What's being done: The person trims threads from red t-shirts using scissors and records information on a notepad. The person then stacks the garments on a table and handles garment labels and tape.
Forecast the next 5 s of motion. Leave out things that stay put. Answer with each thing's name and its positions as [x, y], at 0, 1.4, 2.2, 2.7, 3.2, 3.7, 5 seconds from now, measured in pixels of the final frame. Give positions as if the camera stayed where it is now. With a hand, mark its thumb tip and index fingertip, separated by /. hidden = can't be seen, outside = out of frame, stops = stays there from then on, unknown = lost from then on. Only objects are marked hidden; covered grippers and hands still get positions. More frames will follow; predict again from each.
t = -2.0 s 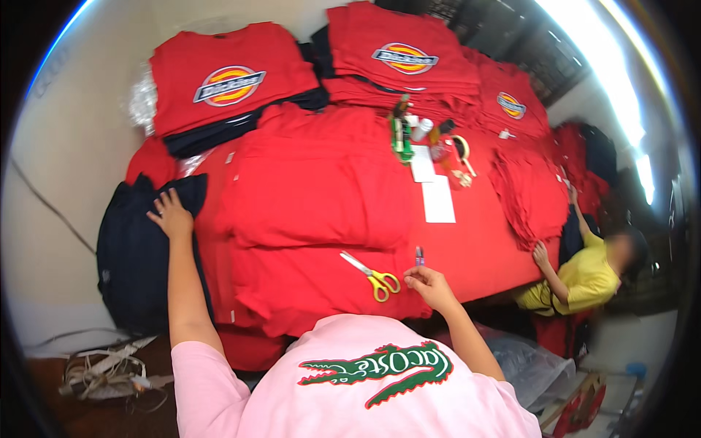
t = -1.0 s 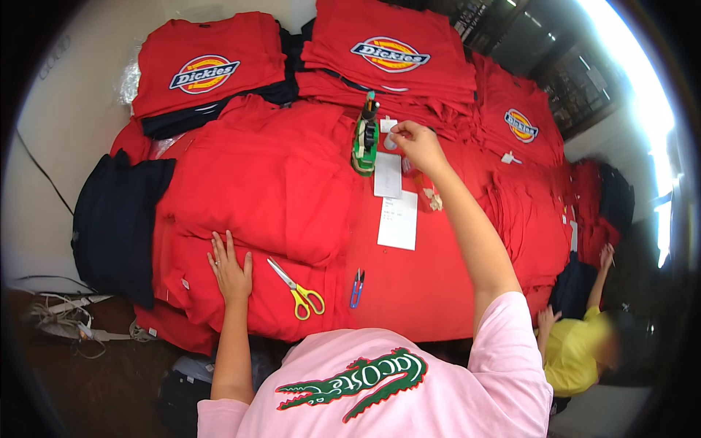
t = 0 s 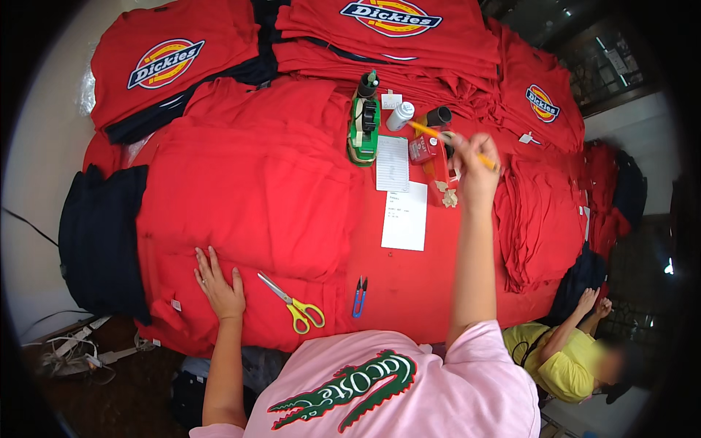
yellow pencil: [451, 143] [420, 249] [418, 241] [409, 287] [419, 244] [420, 239] [396, 244]
small lined notepad with green edge: [392, 163] [387, 257] [384, 258] [392, 254] [385, 257] [385, 258] [389, 254]
right hand: [465, 138]/[465, 147] [393, 231]/[404, 239] [380, 225]/[391, 240] [402, 273]/[411, 253] [380, 224]/[390, 232] [380, 224]/[391, 238] [418, 253]/[407, 239]

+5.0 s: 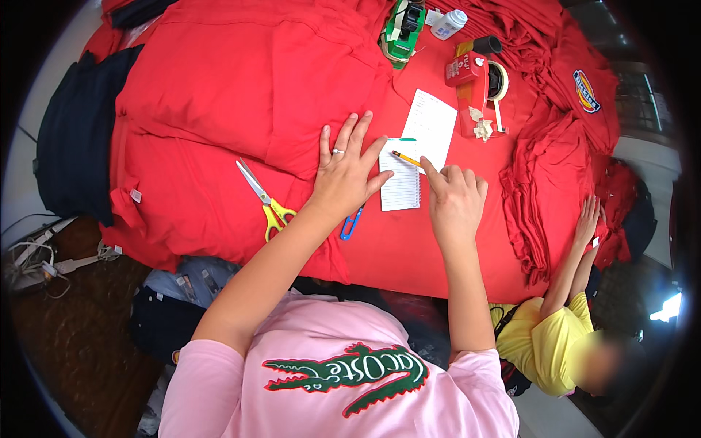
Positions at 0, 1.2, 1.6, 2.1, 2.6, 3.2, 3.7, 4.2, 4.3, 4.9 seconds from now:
yellow pencil: [412, 162] [407, 151] [449, 153] [435, 166] [433, 167] [433, 168] [479, 44] hidden hidden hidden
small lined notepad with green edge: [400, 175] [401, 176] [400, 175] [392, 175] [391, 176] [391, 176] [399, 172] [403, 173] [425, 170] [425, 170]
right hand: [436, 180]/[426, 159] [437, 166]/[428, 149] [450, 133]/[416, 131] [392, 138]/[403, 154] [393, 138]/[404, 156] [396, 138]/[404, 154] [448, 28]/[446, 21] [409, 37]/[434, 18] [390, 111]/[401, 91] [378, 223]/[386, 204]

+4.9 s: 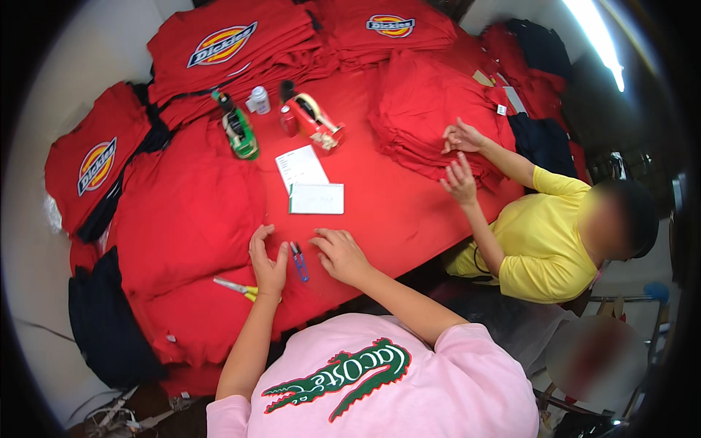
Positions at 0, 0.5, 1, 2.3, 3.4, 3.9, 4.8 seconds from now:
yellow-handled scissors: [244, 290] [244, 290] [267, 297] [269, 293] [228, 294] [279, 298] [291, 263]
red t-shirt with white label: [214, 312] [214, 312] [211, 320] [194, 315] [211, 291] [229, 307] [224, 302]
left hand: [285, 247]/[271, 232] [179, 362]/[162, 358] [170, 357]/[164, 354] [148, 326]/[147, 324] [175, 306]/[176, 299] [158, 316]/[145, 312] [134, 343]/[134, 340]
right hand: [322, 255]/[315, 240] [302, 285]/[297, 278] [293, 300]/[293, 288] [278, 297]/[288, 292] [238, 302]/[246, 291] [296, 298]/[301, 288] [310, 265]/[313, 253]

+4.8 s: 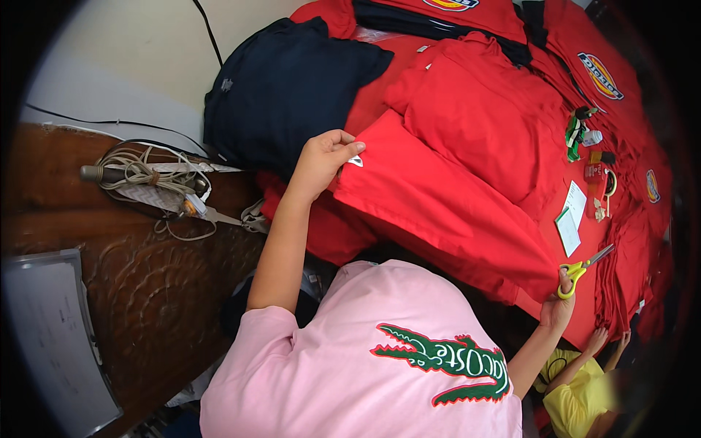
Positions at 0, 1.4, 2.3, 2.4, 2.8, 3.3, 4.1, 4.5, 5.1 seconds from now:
yellow-handled scissors: [578, 269] [511, 294] [494, 292] [492, 292] [483, 290] [477, 287] [466, 271] [466, 274] [462, 269]
red t-shirt with white label: [449, 208] [437, 222] [463, 229] [457, 221] [468, 225] [470, 237] [467, 233] [464, 229] [461, 227]
left hand: [362, 145]/[361, 142] [354, 208]/[355, 207] [414, 186]/[407, 177] [417, 197]/[411, 184] [441, 210]/[438, 190] [445, 261]/[444, 229] [445, 265]/[439, 223] [439, 257]/[431, 220] [440, 255]/[429, 217]
right hand: [564, 274]/[564, 267] [493, 303]/[499, 302] [483, 312]/[492, 299] [481, 315]/[492, 300] [482, 311]/[487, 301] [481, 308]/[492, 298] [469, 293]/[482, 281] [471, 294]/[480, 285] [463, 291]/[474, 279]

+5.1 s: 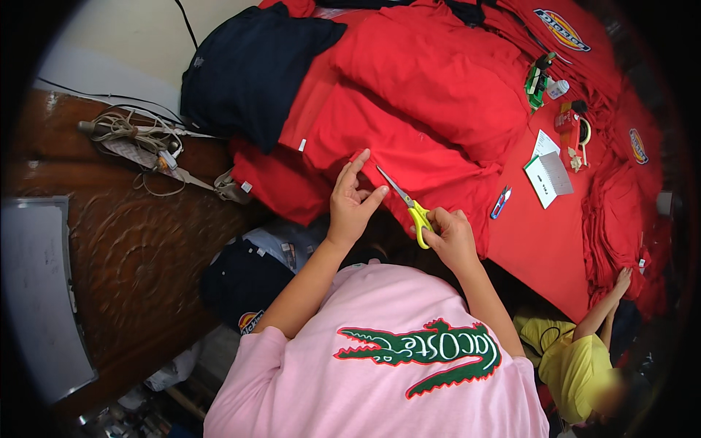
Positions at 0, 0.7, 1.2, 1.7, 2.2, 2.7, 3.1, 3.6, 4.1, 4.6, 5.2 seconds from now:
yellow-handled scissors: [415, 210] [408, 202] [401, 194] [396, 196] [391, 188] [382, 183] [375, 178] [371, 177] [376, 176] [515, 196] [524, 218]
red t-shirt with white label: [401, 159] [389, 148] [393, 146] [387, 147] [385, 144] [379, 142] [379, 140] [381, 141] [378, 143] [395, 159] [434, 148]
left hand: [383, 189]/[366, 150] [377, 183]/[365, 143] [374, 183]/[358, 140] [364, 176]/[348, 137] [360, 176]/[341, 136] [353, 170]/[331, 130] [347, 166]/[325, 129] [339, 164]/[318, 129] [335, 164]/[300, 128] [310, 153]/[296, 128] [442, 175]/[447, 171]
right hand: [419, 233]/[430, 221] [411, 228]/[424, 217] [406, 221]/[421, 209] [403, 220]/[415, 210] [399, 211]/[411, 203] [393, 208]/[401, 197] [386, 203]/[395, 191] [382, 201]/[391, 189] [385, 196]/[395, 191] [501, 210]/[510, 220] [523, 231]/[532, 231]

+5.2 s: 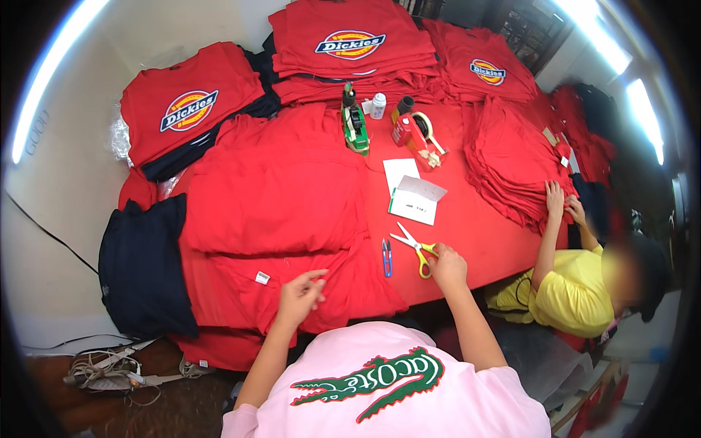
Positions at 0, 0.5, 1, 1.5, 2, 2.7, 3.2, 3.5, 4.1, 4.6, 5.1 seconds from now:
small lined notepad with green edge: [415, 201] [413, 199] [418, 207] [408, 208] [412, 209] [416, 219] [416, 220] [417, 220] [417, 221] [418, 221] [412, 224]
clear ballpoint pen: hidden hidden hidden hidden hidden hidden [508, 177] [459, 198] [454, 198] [458, 200] [421, 196]
left hand: [320, 281]/[324, 272] [401, 214]/[398, 180] [398, 224]/[392, 195] [390, 245]/[396, 220] [396, 234]/[397, 191] [398, 242]/[401, 214] [399, 244]/[403, 216] [399, 244]/[401, 215] [401, 246]/[403, 215] [402, 244]/[403, 209] [398, 231]/[392, 204]
right hand: [428, 255]/[436, 247] [354, 102]/[359, 98] [360, 98]/[355, 89] [449, 198]/[455, 187] [460, 215]/[481, 200] [463, 209]/[475, 194] [463, 210]/[474, 196] [458, 215]/[462, 207] [453, 205]/[458, 206] [457, 196]/[456, 195] [415, 197]/[412, 199]

